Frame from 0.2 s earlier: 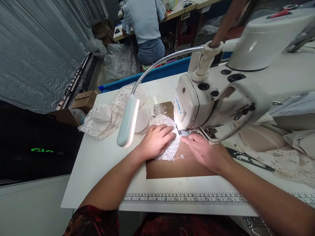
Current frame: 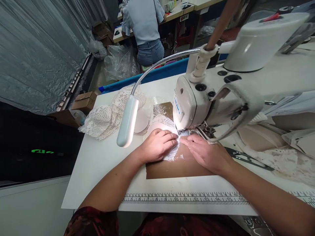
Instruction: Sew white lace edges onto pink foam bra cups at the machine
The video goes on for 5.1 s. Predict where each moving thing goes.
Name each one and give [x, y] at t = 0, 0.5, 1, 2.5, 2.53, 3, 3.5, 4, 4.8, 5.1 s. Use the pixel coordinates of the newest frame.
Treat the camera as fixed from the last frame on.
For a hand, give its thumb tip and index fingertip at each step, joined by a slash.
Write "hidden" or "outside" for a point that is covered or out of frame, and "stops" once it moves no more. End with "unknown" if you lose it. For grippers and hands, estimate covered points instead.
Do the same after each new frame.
pink foam bra cup with white lace: [163, 138] [163, 138] [163, 138] [163, 135] [163, 135] [162, 133] [160, 131] [162, 142] [163, 144] [163, 144]
left hand: [171, 147]/[178, 142] [175, 151]/[178, 142] [175, 151]/[178, 142] [177, 149]/[180, 139] [177, 148]/[180, 139] [175, 145]/[180, 138] [173, 141]/[178, 133] [180, 157]/[176, 141] [182, 154]/[178, 153] [183, 153]/[182, 146]
right hand: [192, 145]/[179, 139] [193, 145]/[180, 141] [193, 146]/[182, 143] [193, 153]/[182, 151] [193, 153]/[182, 151] [193, 147]/[181, 143] [194, 143]/[182, 138] [196, 143]/[187, 138] [189, 151]/[182, 149] [191, 154]/[188, 154]

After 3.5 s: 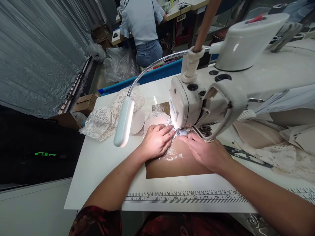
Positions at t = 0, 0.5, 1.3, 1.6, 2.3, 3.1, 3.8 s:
pink foam bra cup with white lace: [159, 131] [160, 141] [162, 144] [162, 144] [162, 142] [160, 136] [154, 130]
left hand: [172, 141]/[176, 132] [179, 156]/[174, 140] [181, 153]/[177, 153] [181, 152]/[181, 145] [179, 149]/[179, 142] [172, 145]/[177, 137] [167, 137]/[172, 129]
right hand: [192, 142]/[180, 137] [194, 142]/[185, 138] [187, 150]/[181, 149] [189, 153]/[187, 153] [189, 149]/[185, 150] [187, 147]/[182, 146] [182, 146]/[177, 138]

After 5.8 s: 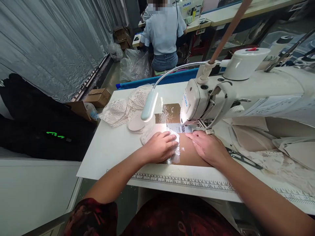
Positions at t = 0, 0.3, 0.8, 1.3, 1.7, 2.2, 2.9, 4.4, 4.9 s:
pink foam bra cup with white lace: [160, 140] [167, 139] [172, 138] [171, 137] [171, 137] [169, 132] [168, 127] [167, 155] [174, 161]
black thread snips: [241, 158] [241, 158] [241, 158] [241, 158] [241, 158] [241, 158] [241, 158] hidden [229, 145]
left hand: [174, 152]/[178, 144] [183, 148]/[185, 140] [183, 143]/[182, 134] [183, 142]/[183, 134] [182, 142]/[184, 134] [181, 141]/[185, 137] [175, 135]/[181, 131] [171, 144]/[171, 129] [180, 143]/[171, 144]
right hand: [196, 139]/[187, 134] [195, 142]/[185, 137] [194, 139]/[185, 136] [194, 142]/[184, 139] [193, 140]/[185, 138] [194, 145]/[185, 142] [193, 141]/[184, 138] unknown

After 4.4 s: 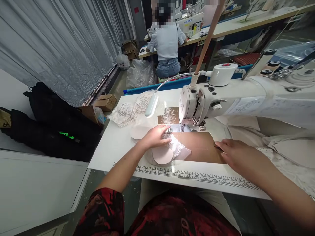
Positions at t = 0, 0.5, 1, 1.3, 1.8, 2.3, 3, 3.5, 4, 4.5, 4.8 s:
pink foam bra cup with white lace: [167, 150] [172, 153] [175, 155] stops
black thread snips: hidden [225, 143] [187, 142] [186, 142] [187, 141] [187, 141] [186, 141] [185, 140] stops
left hand: [171, 140]/[171, 128] [178, 138]/[170, 139] [176, 136]/[178, 139] [176, 135]/[180, 138] [176, 136]/[178, 140] stops

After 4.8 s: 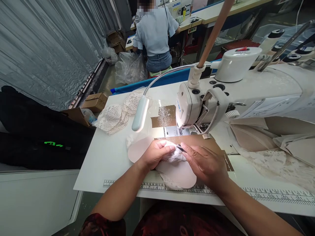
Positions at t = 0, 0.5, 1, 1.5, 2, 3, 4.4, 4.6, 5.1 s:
pink foam bra cup with white lace: [177, 168] [177, 168] [177, 170] [175, 171] [175, 169] [175, 168] [176, 178] [175, 176] [174, 173]
black thread snips: [184, 151] [184, 151] [184, 152] [186, 149] [185, 150] [184, 150] [192, 157] [197, 157] [207, 172]
left hand: [176, 147]/[176, 151] [176, 147]/[176, 151] [179, 153]/[180, 151] [179, 150]/[178, 151] [177, 148]/[180, 148] [177, 148]/[180, 148] [183, 157]/[183, 161] [181, 155]/[182, 156] [179, 151]/[177, 152]
right hand: [187, 154]/[182, 142] [188, 154]/[182, 142] [188, 155]/[179, 144] [188, 153]/[182, 142] [187, 154]/[182, 144] [186, 155]/[182, 143] [181, 153]/[180, 155] [186, 153]/[186, 158] [189, 177]/[199, 180]

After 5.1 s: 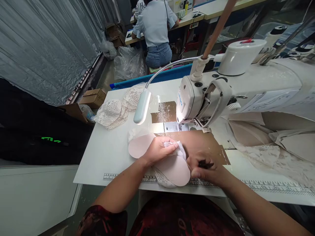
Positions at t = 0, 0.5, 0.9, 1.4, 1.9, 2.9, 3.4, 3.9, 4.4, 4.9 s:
pink foam bra cup with white lace: [173, 166] [173, 165] [172, 164] [172, 161] [170, 162] [170, 167] [174, 161] [175, 172] [172, 161] [172, 164]
black thread snips: [205, 164] [189, 151] [190, 150] [190, 151] [187, 147] [196, 149] [206, 147] [206, 149] [191, 144] [192, 145]
left hand: [179, 145]/[177, 147] [173, 140]/[163, 139] [178, 150]/[173, 148] [169, 136]/[168, 139] [168, 133]/[173, 131] [174, 148]/[175, 147] [172, 155]/[169, 150] [179, 157]/[182, 139] [172, 147]/[171, 137] [180, 151]/[178, 150]
right hand: [188, 169]/[197, 172] [181, 150]/[185, 154] [182, 150]/[186, 153] [182, 150]/[185, 152] [184, 147]/[177, 136] [186, 155]/[183, 154] [194, 149]/[201, 156] [188, 156]/[187, 150] [182, 146]/[184, 150] [189, 142]/[182, 140]

